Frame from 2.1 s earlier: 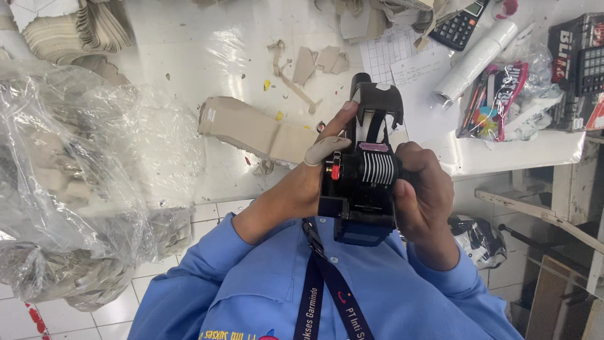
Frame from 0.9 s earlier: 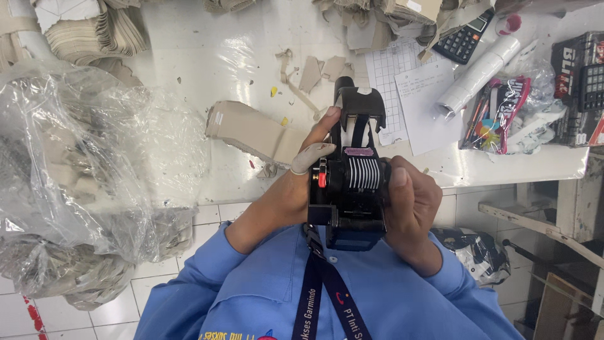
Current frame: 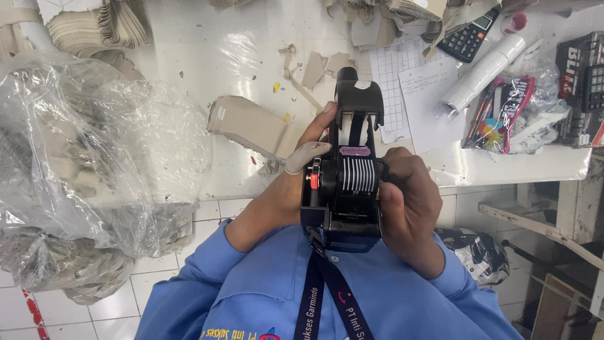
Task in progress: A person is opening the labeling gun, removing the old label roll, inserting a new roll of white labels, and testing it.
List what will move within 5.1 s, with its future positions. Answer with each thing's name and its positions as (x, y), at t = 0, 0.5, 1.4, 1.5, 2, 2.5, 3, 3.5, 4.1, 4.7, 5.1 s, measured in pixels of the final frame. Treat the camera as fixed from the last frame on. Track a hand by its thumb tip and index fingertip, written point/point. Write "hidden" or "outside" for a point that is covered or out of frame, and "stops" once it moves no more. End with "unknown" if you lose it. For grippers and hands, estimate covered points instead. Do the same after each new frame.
black labeling gun: (347, 172) (345, 175) (418, 120) (415, 120) (413, 132) (389, 123) stops
long beige fabric bundle with white paper: (260, 128) (260, 128) (278, 145) (278, 146) (281, 148) (292, 109) (289, 45) outside outside outside outside
clear plastic bag: (104, 151) (104, 151) (104, 151) (104, 151) (104, 151) (104, 151) (113, 157) (100, 152) (84, 183) (72, 167) (23, 170)
white label backing strip: hidden hidden (381, 171) (390, 179) hidden hidden hidden hidden hidden hidden hidden
left hand: (339, 187)/(338, 151) (345, 195)/(350, 151) (294, 179)/(310, 156) (294, 180)/(309, 157) (242, 154)/(227, 158) (236, 165)/(228, 151) (132, 169)/(123, 160) (96, 145)/(88, 145) outside (43, 172)/(40, 170) (48, 137)/(28, 139)
right hand: (391, 186)/(379, 187) (393, 197)/(386, 182) (407, 157)/(444, 149) (405, 153)/(441, 150) (388, 148)/(434, 129) (287, 156)/(284, 113) (258, 72)/(268, 12) outside outside (35, 147)/outside (62, 113)/(66, 113)

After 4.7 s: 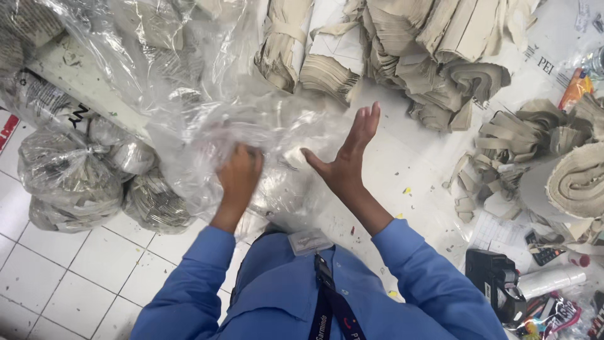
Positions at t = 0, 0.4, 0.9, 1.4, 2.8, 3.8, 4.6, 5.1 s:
clear plastic bag: (250, 156) (225, 137) (251, 132) (256, 151) (232, 163) (228, 113) (220, 112) (244, 127)
small beige fabric bundle with loose ties: hidden hidden (285, 144) (327, 191) outside (396, 5) stops
left hand: (254, 157)/(250, 153) (267, 132)/(245, 118) (278, 142)/(259, 145) (350, 234)/(327, 209) (213, 120)/(224, 117) (199, 87)/(202, 80) (197, 29)/(194, 1) (295, 223)/(265, 208)
right hand: (300, 155)/(364, 111) (306, 132)/(305, 132) (311, 149)/(310, 114) (363, 215)/(363, 217) (414, 10)/outside (320, 127)/(309, 130) (319, 114)/(311, 121) (311, 217)/(315, 213)

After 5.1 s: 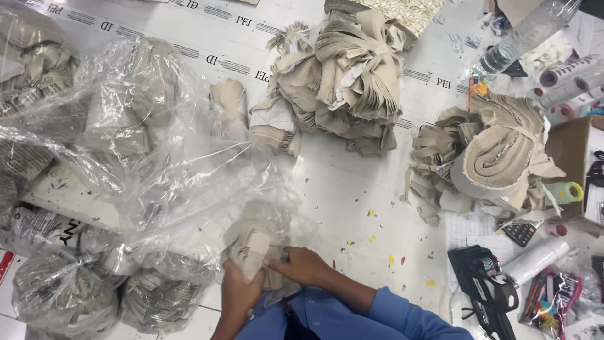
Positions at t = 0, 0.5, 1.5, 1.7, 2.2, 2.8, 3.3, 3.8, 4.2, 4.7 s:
black labeling gun: (482, 286) (482, 286) (477, 279) (464, 275) (451, 268) (422, 294) (375, 231) (381, 269) (386, 274) (412, 295)
narrow beige fabric bundle: (257, 241) (387, 228) (383, 239) (390, 242) (398, 246) (399, 256) stops
left hand: (267, 269)/(239, 264) (390, 275)/(361, 225) (403, 224)/(374, 213) (398, 257)/(382, 219) (407, 287)/(404, 258) outside/(494, 278) (365, 244)/(383, 224) (387, 251)/(414, 245) (387, 249)/(407, 253) (428, 278)/(438, 273)
right hand: (267, 255)/(276, 252) (387, 261)/(369, 241) (475, 293)/(512, 290) (491, 313)/(530, 315) (470, 312)/(484, 307) outside/(540, 266) (439, 314)/(454, 281) (475, 285)/(471, 271) (479, 292)/(475, 277) (511, 301)/(503, 296)

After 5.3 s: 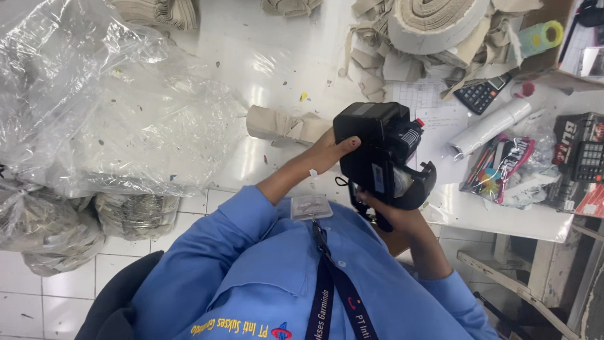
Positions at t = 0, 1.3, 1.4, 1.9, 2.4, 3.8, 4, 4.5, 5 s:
black labeling gun: (385, 153) (397, 150) (399, 147) (399, 145) (397, 147) (396, 141) (396, 143) (392, 149) (364, 196)
narrow beige fabric bundle: (286, 126) (318, 51) (344, 20) outside outside hidden hidden hidden hidden
fan-shaped beige fabric bundle: hidden hidden hidden hidden hidden (291, 158) (287, 146) stops
white label backing strip: hidden hidden hidden hidden hidden (350, 143) (350, 149) (338, 168) hidden
left hand: (359, 138)/(358, 125) (297, 93)/(300, 65) (312, 71)/(307, 33) (360, 36)/outside outside (313, 169)/(312, 165) (298, 174)/(298, 171) (289, 188)/(295, 184) (290, 194)/(284, 188)
right hand: (357, 201)/(365, 189) (390, 181)/(403, 187) (389, 177)/(400, 183) (389, 178)/(395, 174) (387, 178)/(395, 172) (381, 176)/(398, 168) (381, 176)/(399, 167) (380, 182)/(391, 183) (385, 231)/(386, 208)

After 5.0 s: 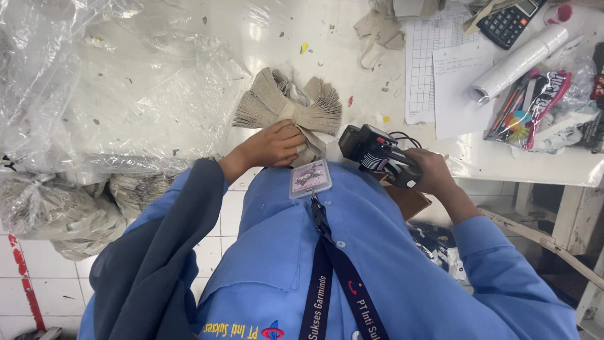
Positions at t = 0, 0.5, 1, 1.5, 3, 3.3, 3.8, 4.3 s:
black labeling gun: (379, 156) (382, 158) (378, 159) (373, 157) (416, 95) (423, 90) stops
fan-shaped beige fabric bundle: (289, 109) (287, 110) (286, 110) (286, 107) (299, 98) outside outside hidden
left hand: (301, 159)/(294, 154) (308, 157)/(305, 150) (310, 159)/(305, 148) (309, 157)/(308, 145) (293, 124)/(293, 87) outside outside outside
right hand: (405, 190)/(405, 166) (408, 193)/(403, 165) (406, 188)/(401, 163) (403, 186)/(398, 160) (414, 131)/(430, 138) (418, 123)/(432, 128) (414, 125)/(425, 126) (415, 125)/(425, 128)

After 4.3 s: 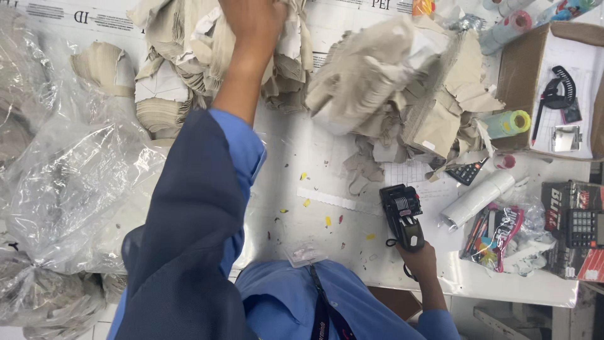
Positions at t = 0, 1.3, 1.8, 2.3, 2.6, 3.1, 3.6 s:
black labeling gun: (403, 217) (332, 227) (363, 210) (361, 202) stops
long beige fabric bundle with white paper: (363, 80) (363, 80) (363, 80) (363, 80) (346, 55) (429, 46) (481, 81)
short beige fabric stack: hidden (281, 246) (202, 113) (180, 20) outside stops
left hand: (275, 3)/(270, 6) (294, 241)/(287, 233) (213, 101)/(206, 88) outside (290, 110)/(280, 65) outside/(43, 265) unknown
right hand: (398, 248)/(408, 249) (343, 267)/(353, 250) (365, 244)/(375, 234) (362, 168)/(381, 148) (301, 108)/(337, 63) (465, 74)/(471, 70) (502, 116)/(510, 107)

